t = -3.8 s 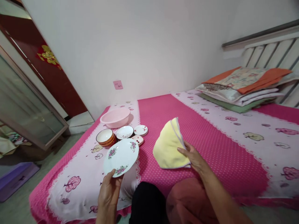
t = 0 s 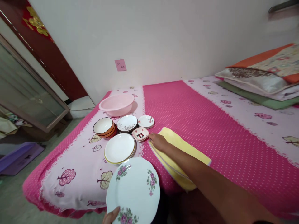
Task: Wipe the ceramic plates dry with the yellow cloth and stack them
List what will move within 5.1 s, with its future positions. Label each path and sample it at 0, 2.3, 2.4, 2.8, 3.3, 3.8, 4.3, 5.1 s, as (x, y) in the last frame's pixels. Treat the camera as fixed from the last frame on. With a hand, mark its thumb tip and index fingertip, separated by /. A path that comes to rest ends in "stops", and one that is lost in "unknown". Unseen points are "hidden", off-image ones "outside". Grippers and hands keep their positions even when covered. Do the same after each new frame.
white plate with purple flowers: hidden hidden hidden hidden (154, 124) (157, 120) (152, 124) (147, 124)
yellow cloth: (180, 157) (169, 145) (169, 144) (169, 145) (171, 146) (171, 147) (169, 148) (187, 128)
right hand: (147, 141)/(148, 138) (158, 150)/(158, 140) (157, 150)/(157, 140) (158, 148)/(158, 139) (158, 147)/(155, 137) (157, 146)/(156, 137) (167, 136)/(166, 129) (192, 124)/(192, 124)

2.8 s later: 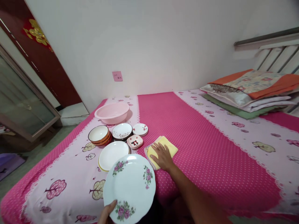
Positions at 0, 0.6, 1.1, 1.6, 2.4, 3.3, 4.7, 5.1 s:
white plate with purple flowers: hidden (148, 132) (150, 128) (146, 132) (142, 132) (152, 134) (149, 134) (160, 138)
yellow cloth: (161, 151) (163, 153) (163, 153) (162, 155) (177, 135) (150, 132) (145, 135) (157, 123)
right hand: (151, 155)/(151, 146) (151, 153)/(149, 144) (151, 153)/(149, 144) (159, 143)/(159, 137) (180, 132)/(181, 131) (150, 143)/(147, 139) (141, 147)/(137, 139) (156, 134)/(148, 124)

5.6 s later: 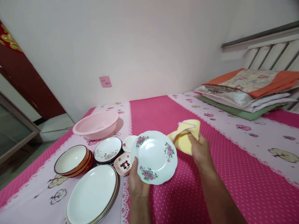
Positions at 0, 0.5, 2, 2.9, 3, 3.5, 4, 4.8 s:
white plate with purple flowers: (154, 157) (158, 162) (158, 159) (148, 158) (148, 157) (155, 152) (150, 161) (148, 152)
yellow cloth: (186, 136) (188, 143) (147, 152) (167, 147) (167, 144) (172, 142) (152, 155) (187, 131)
left hand: (137, 157)/(138, 150) (140, 155)/(143, 148) (135, 155)/(138, 147) (126, 159)/(133, 150) (130, 158)/(131, 150) (141, 154)/(139, 152) (136, 156)/(141, 146) (145, 159)/(134, 149)
right hand: (187, 132)/(187, 131) (193, 138)/(193, 138) (141, 171)/(136, 167) (166, 149)/(160, 138) (167, 144)/(164, 131) (168, 144)/(169, 138) (162, 158)/(153, 156) (186, 132)/(187, 124)

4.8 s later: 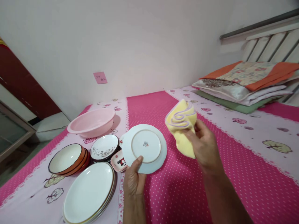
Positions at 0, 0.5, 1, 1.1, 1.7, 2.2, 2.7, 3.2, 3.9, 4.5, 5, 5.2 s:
white plate with purple flowers: (144, 148) (159, 155) (144, 147) (143, 148) (160, 155) (140, 151) (148, 154) (160, 161) (136, 152) (126, 149) (165, 147) (163, 149)
yellow cloth: (183, 126) (147, 138) (163, 139) (160, 140) (150, 139) (140, 157) (157, 137) (151, 140) (154, 151) (175, 165) (180, 175) (180, 175)
left hand: (141, 155)/(130, 146) (157, 164)/(147, 147) (141, 155)/(129, 146) (133, 153)/(127, 145) (136, 153)/(141, 143) (120, 157)/(128, 148) (129, 153)/(135, 142) (140, 152)/(145, 144) (117, 156)/(119, 146) (120, 156)/(111, 148) (166, 163)/(170, 146) (164, 168)/(168, 147)
right hand: (181, 127)/(182, 119) (148, 153)/(142, 136) (163, 136)/(159, 138) (162, 137)/(158, 138) (144, 152)/(136, 144) (143, 178)/(133, 182) (161, 136)/(156, 133) (146, 151)/(139, 148) (157, 158)/(162, 170) (164, 152)/(169, 155) (165, 141)/(167, 146) (171, 142)/(169, 142)

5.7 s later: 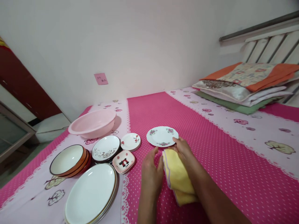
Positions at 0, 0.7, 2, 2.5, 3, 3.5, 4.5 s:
stack of small white saucers with red pattern: (130, 142) (130, 142) hidden hidden (122, 134) stops
left hand: (162, 156)/(159, 147) (163, 160)/(160, 154) (152, 154)/(154, 151) (145, 151)/(147, 150) (142, 150)/(144, 151) (150, 151)/(151, 153) (154, 174)/(152, 178)
right hand: (171, 137)/(169, 135) (169, 131)/(170, 132) unknown

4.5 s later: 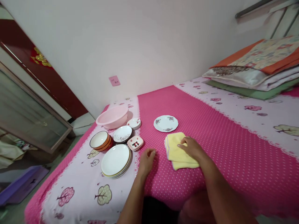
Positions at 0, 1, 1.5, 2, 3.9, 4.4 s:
plain white plate: (115, 160) hidden hidden (113, 161) (123, 133) (123, 133)

